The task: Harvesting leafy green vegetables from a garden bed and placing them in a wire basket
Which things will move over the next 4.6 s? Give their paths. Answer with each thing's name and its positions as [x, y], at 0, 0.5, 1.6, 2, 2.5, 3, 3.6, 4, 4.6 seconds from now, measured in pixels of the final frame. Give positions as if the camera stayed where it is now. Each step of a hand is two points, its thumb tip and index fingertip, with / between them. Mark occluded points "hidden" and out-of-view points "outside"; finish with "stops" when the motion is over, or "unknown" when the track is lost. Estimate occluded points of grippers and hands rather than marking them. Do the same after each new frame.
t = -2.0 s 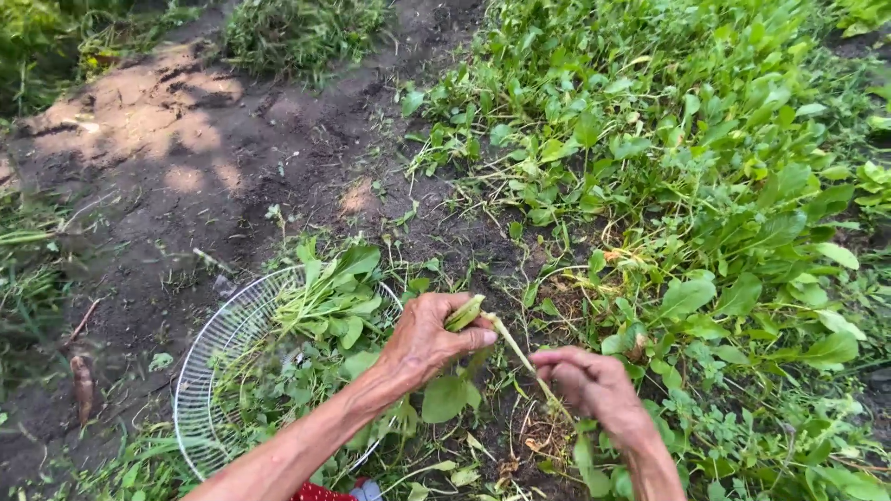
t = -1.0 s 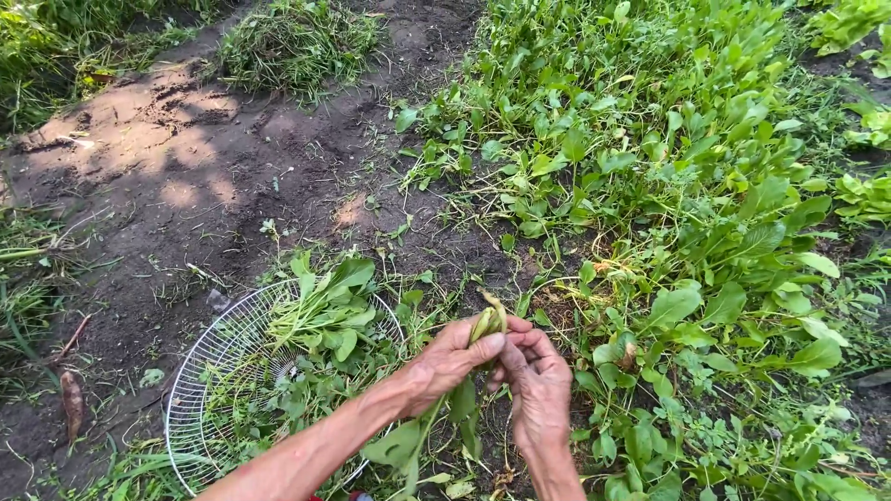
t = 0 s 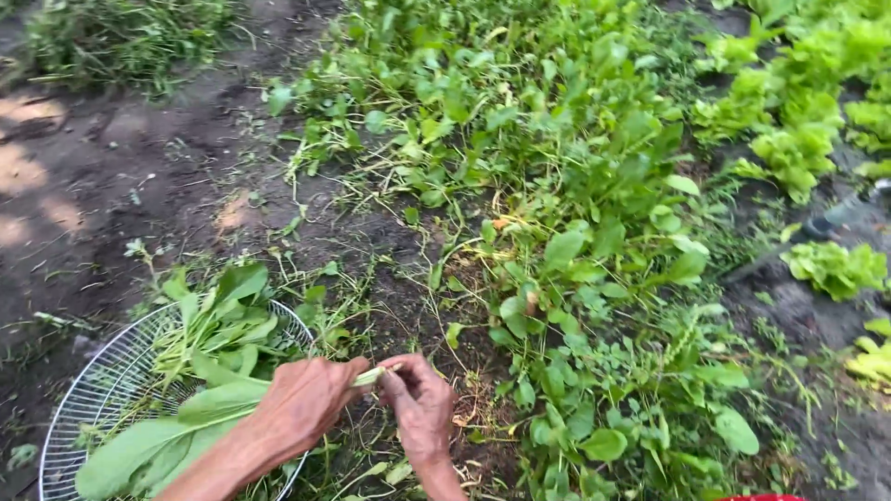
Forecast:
bunch of leafy greens: [237, 411] [279, 398] [263, 399] [269, 391] [268, 377] [282, 376] [260, 386] [265, 380] [339, 426]
long-leaved green plant: hidden hidden hidden hidden [579, 441] [567, 454] [570, 464] [535, 450] [395, 429]
left hand: [369, 383]/[347, 387] [375, 372]/[371, 379] [391, 359]/[377, 362] [402, 362]/[379, 362] [392, 363]/[372, 362] [397, 348]/[392, 358] [383, 346]/[378, 350] [378, 318]/[369, 331] [404, 378]/[386, 379]
right hand: [385, 373]/[382, 366] [416, 354]/[415, 352] [474, 405]/[470, 389] [549, 425]/[547, 406] [574, 399]/[572, 389] [531, 456]/[536, 462] [548, 424]/[560, 434] [471, 422]/[477, 426] [391, 409]/[401, 402]

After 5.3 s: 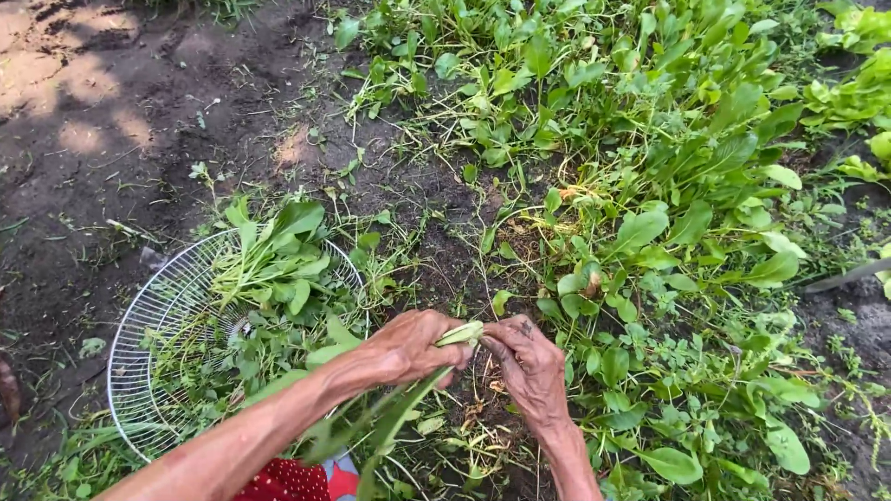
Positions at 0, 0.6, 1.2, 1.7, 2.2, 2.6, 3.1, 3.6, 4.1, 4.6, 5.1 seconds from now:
bunch of leafy greens: [379, 383] [378, 375] [393, 353] [395, 347] [397, 349] [387, 347] [383, 349] [431, 357] [435, 347] [408, 341] [406, 360]
thin-stemmed green plant: hidden hidden [634, 457] [646, 456] [644, 455] [631, 451] [627, 403] [519, 335] [514, 325] [495, 351] [475, 355]
left hand: [461, 350]/[463, 364] [456, 326]/[455, 349] [463, 278]/[463, 297] [459, 273]/[459, 292] [470, 269]/[469, 289] [460, 267]/[464, 286] [459, 272]/[461, 289] [487, 306]/[477, 313] [494, 319]/[500, 319] [492, 327]/[468, 335] [484, 339]/[473, 340]
right hand: [485, 341]/[481, 326] [494, 373]/[491, 349] [619, 407]/[614, 408] [633, 418]/[635, 427] [626, 417]/[634, 420] [621, 413]/[622, 423] [610, 354]/[617, 361] [563, 317]/[551, 310] [501, 338]/[486, 345] [524, 339]/[530, 323] [506, 338]/[513, 322]

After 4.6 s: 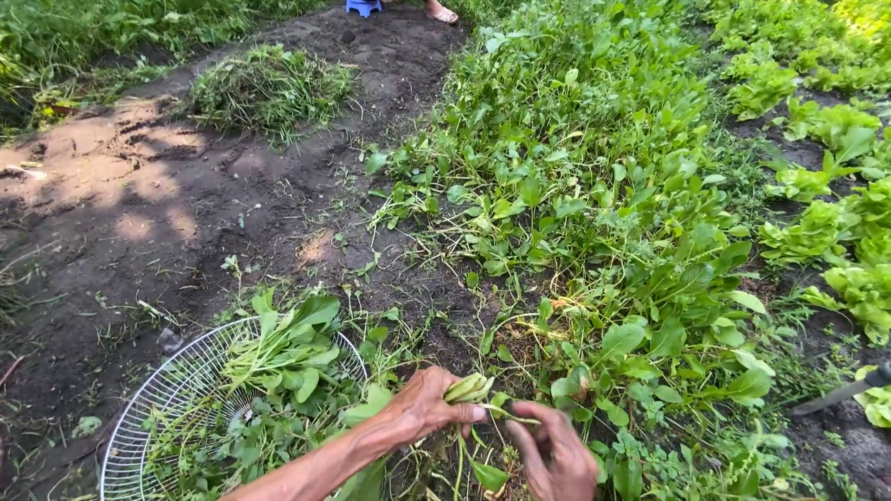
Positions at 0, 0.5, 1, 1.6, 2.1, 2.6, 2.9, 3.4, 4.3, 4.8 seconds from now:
bunch of leafy greens: [411, 424] [407, 444] [374, 413] [406, 370] [426, 382] [427, 383] [409, 387] [398, 395] [401, 425] [400, 434]
thin-stemmed green plant: [487, 438] [469, 443] hidden hidden hidden hidden hidden hidden hidden hidden
leafy plant with root: hidden hidden hidden hidden hidden outside outside outside [559, 452] [458, 459]
left hand: [485, 415]/[464, 423] [477, 428]/[468, 428] [437, 452]/[444, 459] [437, 325]/[444, 331] [451, 333]/[460, 342] [457, 339]/[467, 344] [447, 340]/[456, 347] [446, 342]/[454, 354] [451, 360]/[451, 366] [455, 383]/[453, 387]
right hand: [512, 428]/[517, 413] [497, 428]/[504, 414] [480, 458]/[476, 456] outside/[504, 499] outside outside outside outside [571, 430]/[567, 427] [467, 443]/[459, 446]

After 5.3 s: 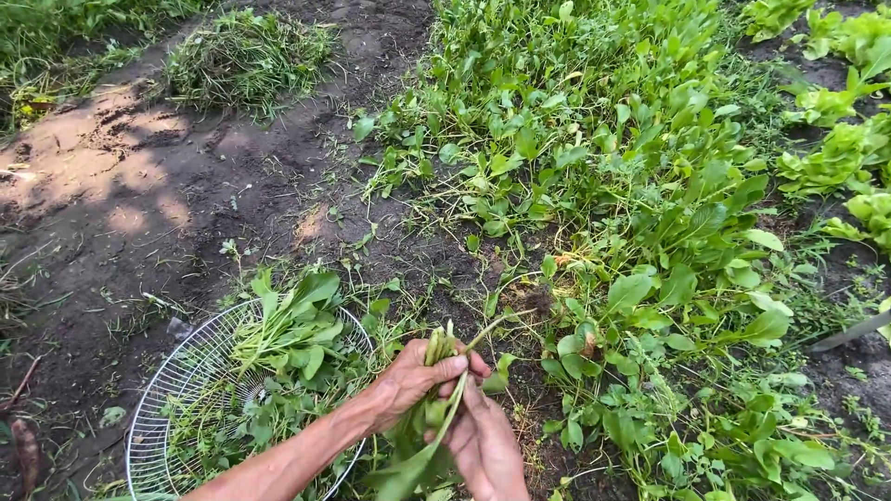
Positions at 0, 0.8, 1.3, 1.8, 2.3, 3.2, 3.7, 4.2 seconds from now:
bunch of leafy greens: [425, 404] [397, 434] [394, 406] [406, 396] [401, 396] [396, 399] [402, 436] [422, 439]
leafy plant with root: [448, 411] [416, 439] hidden hidden hidden hidden hidden hidden
branching leafy plant: hidden hidden hidden outside outside outside [567, 384] [518, 408]
left hand: [466, 362]/[478, 369] [463, 391]/[454, 397] [450, 394]/[444, 405] [460, 351]/[463, 364] [455, 351]/[460, 364] [462, 349]/[465, 360] [477, 381]/[462, 381] [485, 377]/[456, 374]
right hand: [464, 390]/[453, 383] [474, 382]/[471, 369] [504, 413]/[500, 406] [632, 473]/[624, 495] [674, 479]/outside [693, 439]/[714, 463] [591, 370]/[592, 376] [503, 434]/[508, 432]

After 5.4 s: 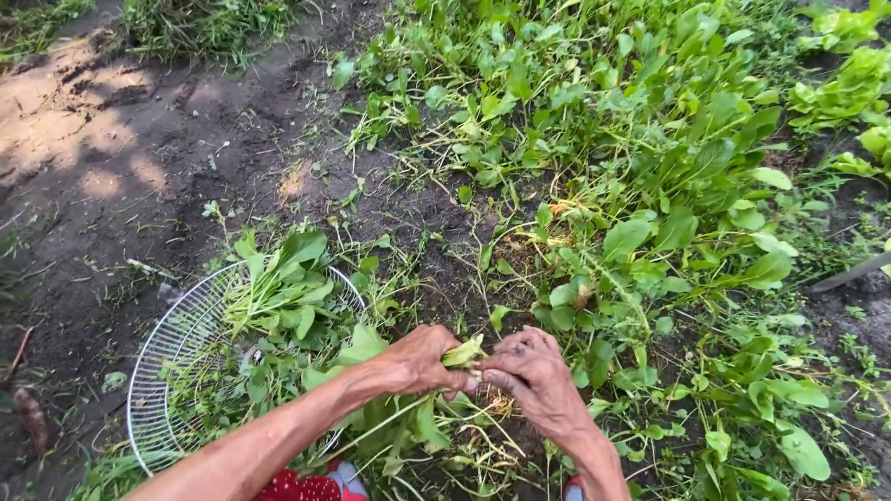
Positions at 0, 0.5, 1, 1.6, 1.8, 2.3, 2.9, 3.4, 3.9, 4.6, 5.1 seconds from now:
bunch of leafy greens: [397, 390] [369, 367] [392, 374] [398, 383] [386, 365] [341, 354] [374, 373] [379, 358] [390, 357] [370, 359] [365, 371]
left hand: [476, 389]/[448, 388] [452, 357]/[449, 354] [449, 326]/[441, 331] [460, 334]/[448, 335] [458, 337]/[439, 344] [416, 366]/[406, 362] [442, 336]/[430, 338] [433, 302]/[428, 309] [438, 301]/[435, 306] [426, 299]/[417, 311] [430, 313]/[419, 323]
right hand: [484, 380]/[478, 367] [475, 349]/[482, 353] [461, 319]/[456, 316] [467, 326]/[466, 322] [462, 334]/[464, 327] [447, 363]/[445, 362] [455, 321]/[453, 319] [507, 343]/[513, 335] [536, 437]/[536, 447] [510, 416]/[510, 423] [496, 385]/[498, 377]

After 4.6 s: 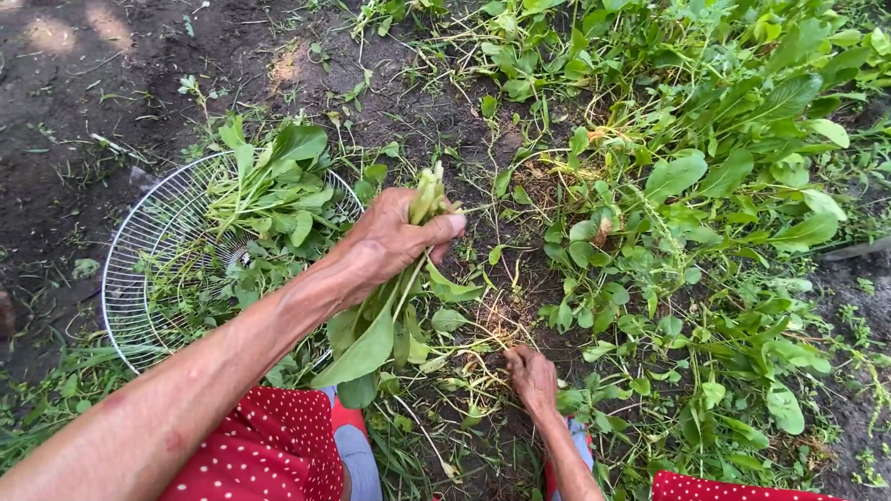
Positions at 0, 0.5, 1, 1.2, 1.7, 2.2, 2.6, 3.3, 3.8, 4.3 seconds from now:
bunch of leafy greens: [390, 285] [382, 298] [368, 286] [367, 290] [368, 292] [389, 321] [399, 291] [353, 243] [346, 250] [323, 281]
small leafy seedling: hidden hidden [424, 366] [434, 356] [429, 338] [435, 347] hidden hidden hidden hidden
left hand: [462, 224]/[450, 236] [465, 241]/[449, 250] [456, 244]/[441, 248] [458, 249]/[443, 253] [463, 283]/[452, 273] [464, 298]/[450, 300] [467, 258]/[467, 250] [399, 178]/[387, 209] [379, 186]/[376, 209] [393, 251]/[387, 264]
right hand: [509, 350]/[507, 357] [505, 321]/[508, 313] [458, 351]/[455, 352] [460, 347]/[460, 343] [456, 328]/[459, 333] [484, 307]/[482, 314] [491, 241]/[485, 248] [486, 316]/[478, 320] [475, 298]/[478, 295] [484, 285]/[481, 292]

